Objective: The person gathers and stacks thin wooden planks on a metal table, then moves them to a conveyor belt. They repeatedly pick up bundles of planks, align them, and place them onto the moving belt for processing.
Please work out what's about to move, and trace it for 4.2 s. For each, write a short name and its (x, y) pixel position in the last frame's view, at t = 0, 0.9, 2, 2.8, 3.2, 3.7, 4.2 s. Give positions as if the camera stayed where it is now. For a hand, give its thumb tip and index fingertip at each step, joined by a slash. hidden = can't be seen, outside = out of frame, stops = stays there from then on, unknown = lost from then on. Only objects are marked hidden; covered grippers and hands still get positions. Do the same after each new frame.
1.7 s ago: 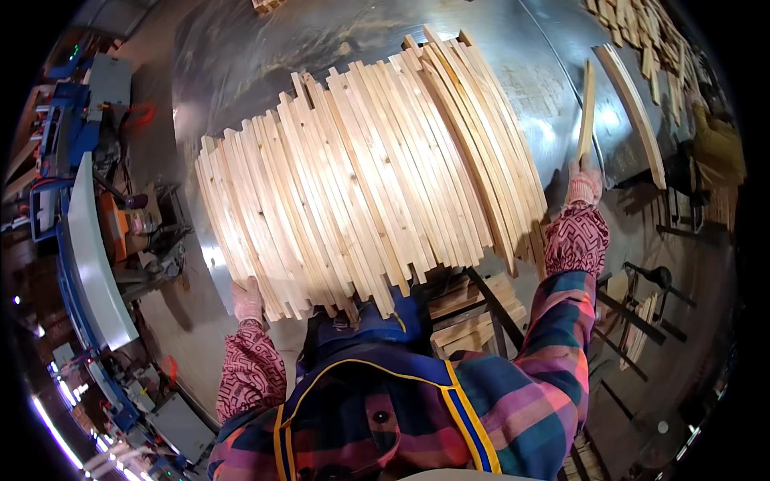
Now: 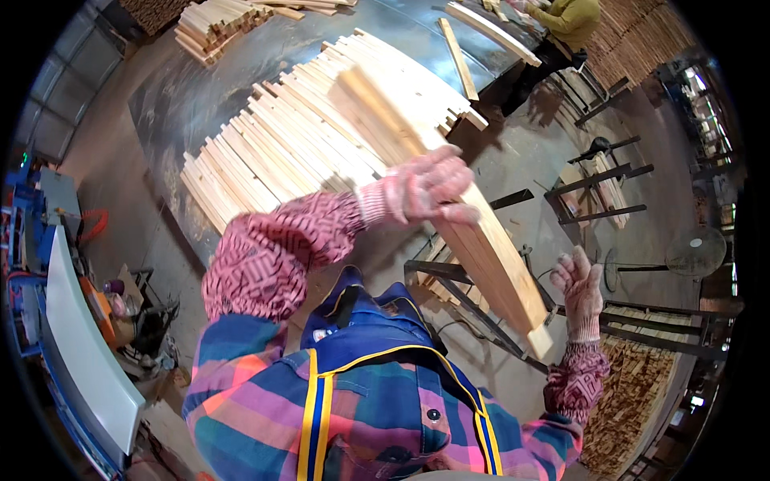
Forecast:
small bundle of planks: (439, 204) (462, 263) (469, 232) stops
wide batch of aligned planks: (250, 168) (250, 168) (266, 195) (252, 207) (259, 215) (260, 218) (269, 233)
left hand: (456, 210)/(480, 211) (444, 317)/(460, 296) (253, 258)/(235, 247) (236, 245)/(227, 241) (246, 275)/(236, 265) (243, 277)/(229, 268) (254, 295)/(246, 287)
right hand: (597, 267)/(574, 248) (461, 270)/(488, 270) (355, 210)/(375, 200) (304, 203)/(323, 171) (309, 212)/(323, 191) (304, 210)/(320, 179) (311, 225)/(315, 199)

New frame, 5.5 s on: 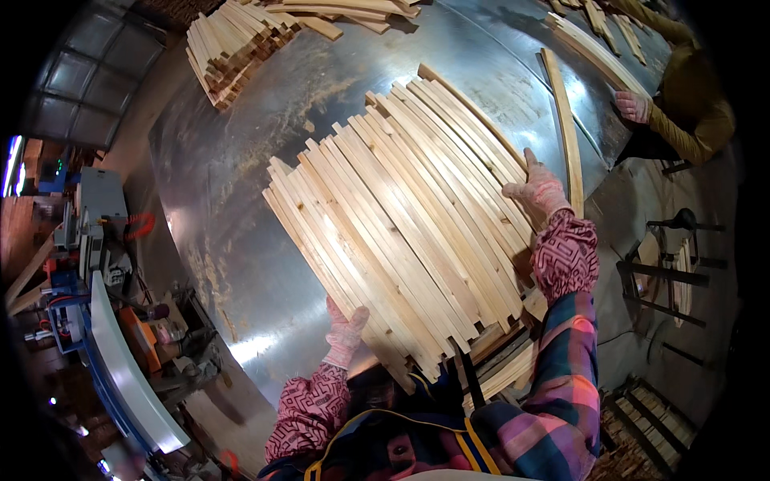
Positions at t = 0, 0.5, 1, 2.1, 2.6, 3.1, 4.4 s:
wide batch of aligned planks: (403, 228) (401, 231) (394, 237) (397, 224) (386, 218) (396, 208) (396, 208)
left hand: (364, 307)/(336, 288) (365, 306)/(336, 284) (375, 303)/(339, 283) (384, 301)/(340, 284) (374, 314)/(355, 291) (300, 370)/(296, 358) (166, 156)/(171, 156)
right hand: (511, 188)/(530, 151) (509, 180)/(528, 137) (478, 170)/(491, 162) (496, 152)/(502, 160) (504, 173)/(517, 170) (296, 316)/(299, 296) (183, 133)/(191, 130)

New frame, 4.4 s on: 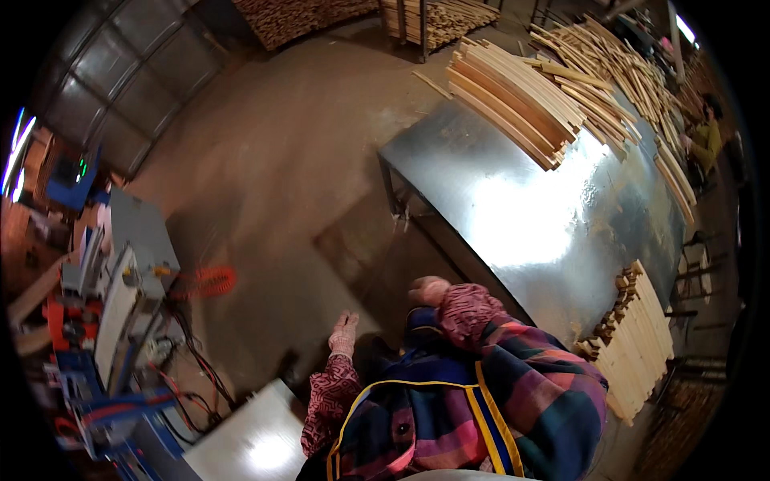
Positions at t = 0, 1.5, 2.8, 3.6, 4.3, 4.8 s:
pale wooden plank: hidden hidden (549, 55) (576, 75) hidden hidden
bunch of broad tan planks: hidden (556, 59) (585, 91) (573, 105) (580, 111) (595, 113)
left hand: (356, 319)/(349, 313) (375, 81)/(375, 84) (531, 43)/(535, 45) (561, 75)/(565, 81) (567, 81)/(581, 89) (559, 72)/(569, 86)
right hand: (414, 299)/(414, 292) (418, 84)/(420, 92) (553, 76)/(565, 89) (576, 95)/(581, 101) (551, 78)/(564, 95) (576, 85)/(590, 102)

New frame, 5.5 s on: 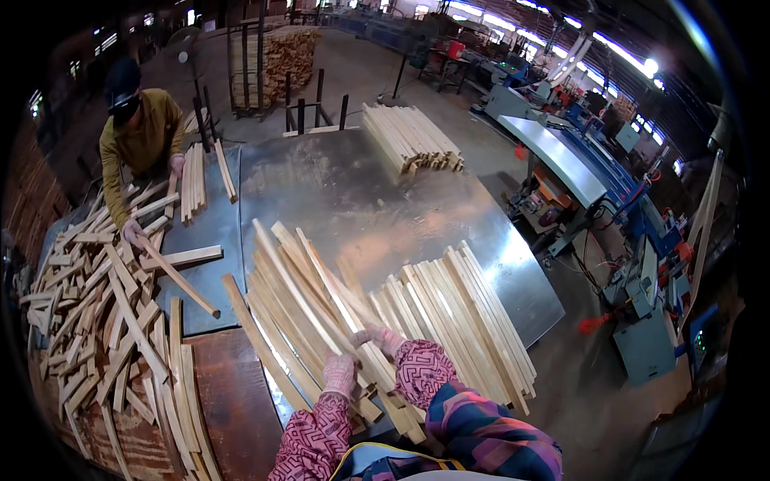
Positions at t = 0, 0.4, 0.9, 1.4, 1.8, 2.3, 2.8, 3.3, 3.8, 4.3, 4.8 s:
bunch of pale narrow planks: (307, 298) (288, 313) (298, 345) (304, 352) (283, 366) (228, 390) (214, 374) stops
bunch of broad tan planks: (346, 313) (347, 337) (344, 346) (346, 347) (314, 325) stops
tan wooden plank: hidden hidden hidden hidden hidden (255, 362) (255, 343) (241, 344) (240, 391) stops
slim yellowish plank: hidden hidden hidden hidden hidden hidden hidden hidden (304, 301) (511, 229) (526, 276)
left hand: (354, 372)/(350, 356) (331, 358)/(327, 352) (329, 384)/(327, 372) (334, 393)/(304, 373) (298, 410)/(265, 386) (278, 432)/(235, 425) (243, 405)/(213, 380) (271, 386)/(262, 381) (256, 413)/(216, 403) (249, 417)/(214, 414) (239, 420)/(205, 415)
right hand: (363, 327)/(351, 339) (344, 344)/(335, 350) (359, 358)/(335, 371) (363, 354)/(348, 369) (293, 393)/(295, 362) (276, 416)/(277, 395) (318, 387)/(302, 365) (284, 408)/(292, 370) (326, 382)/(329, 375) (485, 284)/(491, 287) (531, 323)/(537, 323)

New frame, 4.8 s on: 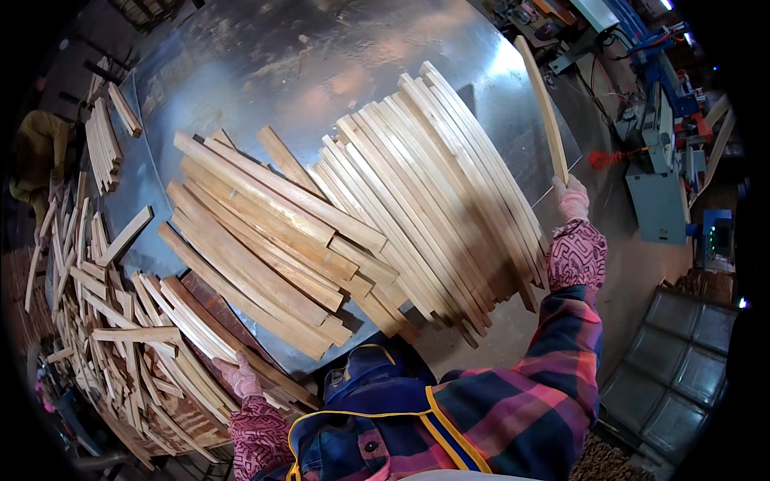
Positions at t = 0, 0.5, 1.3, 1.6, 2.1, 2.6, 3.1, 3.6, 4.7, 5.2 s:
bunch of pale narrow planks: (190, 322) (190, 322) (195, 332) (191, 342) (199, 360) stops
slim yellowish plank: (546, 108) (548, 127) (529, 120) stops
handful of wooden planks: hidden hidden (246, 279) (246, 279) (246, 279) (244, 280) (246, 265) (268, 279) (229, 300) (224, 291)
left hand: (239, 352)/(212, 359) (239, 352)/(213, 360) (253, 347)/(219, 355) (255, 345)/(220, 349) (262, 345)/(229, 341) (261, 344)/(227, 342) (284, 300)/(261, 303) (287, 316)/(282, 301) (271, 329)/(232, 326) (267, 316)/(228, 310)
right hand: (555, 179)/(563, 178) (632, 149)/(649, 142) (288, 292)/(277, 253) (284, 290)/(277, 245) (287, 314)/(281, 290) (292, 312)/(273, 276) (298, 301)/(288, 261) (303, 307)/(306, 290) (298, 291)/(298, 268) (290, 330)/(287, 320)

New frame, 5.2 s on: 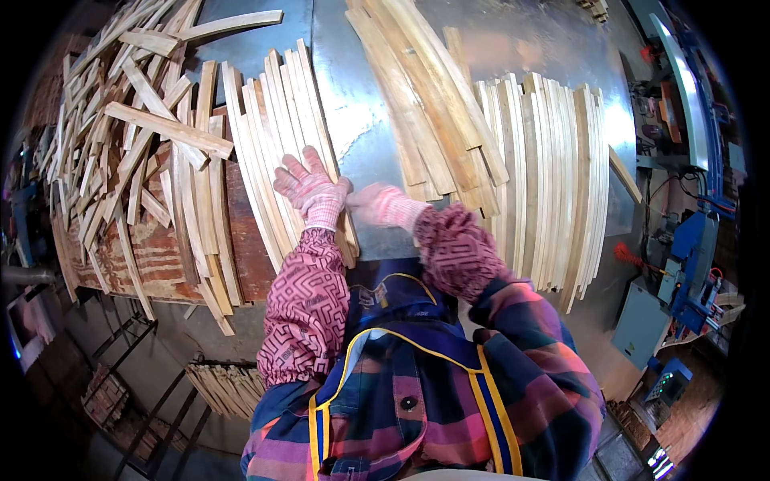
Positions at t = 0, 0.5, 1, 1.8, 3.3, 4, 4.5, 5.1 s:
bunch of broad tan planks: (439, 102) (439, 102) (439, 102) (433, 90) (449, 97) (398, 155) (376, 156) (373, 137)
handful of wooden planks: (307, 132) (306, 168) stops
long pale plank: (457, 72) (429, 48) (409, 89) (333, 156) (333, 156) hidden hidden hidden
light flat plank: hidden (397, 133) (397, 133) (397, 133) (397, 133) (397, 133) (397, 133) (402, 150)
left hand: (344, 180)/(303, 152) (327, 195)/(297, 168) (328, 192)/(309, 163) (409, 178)/(391, 146) (384, 207)/(375, 173) (407, 250)/(395, 232) (374, 193)/(382, 180) (414, 194)/(405, 161)
right hand: (358, 209)/(356, 198) (450, 136)/(470, 114) (424, 166)/(435, 142) (441, 158)/(467, 124) (461, 155)/(478, 130) (398, 212)/(412, 187) (447, 193)/(467, 170) (398, 223)/(419, 190)

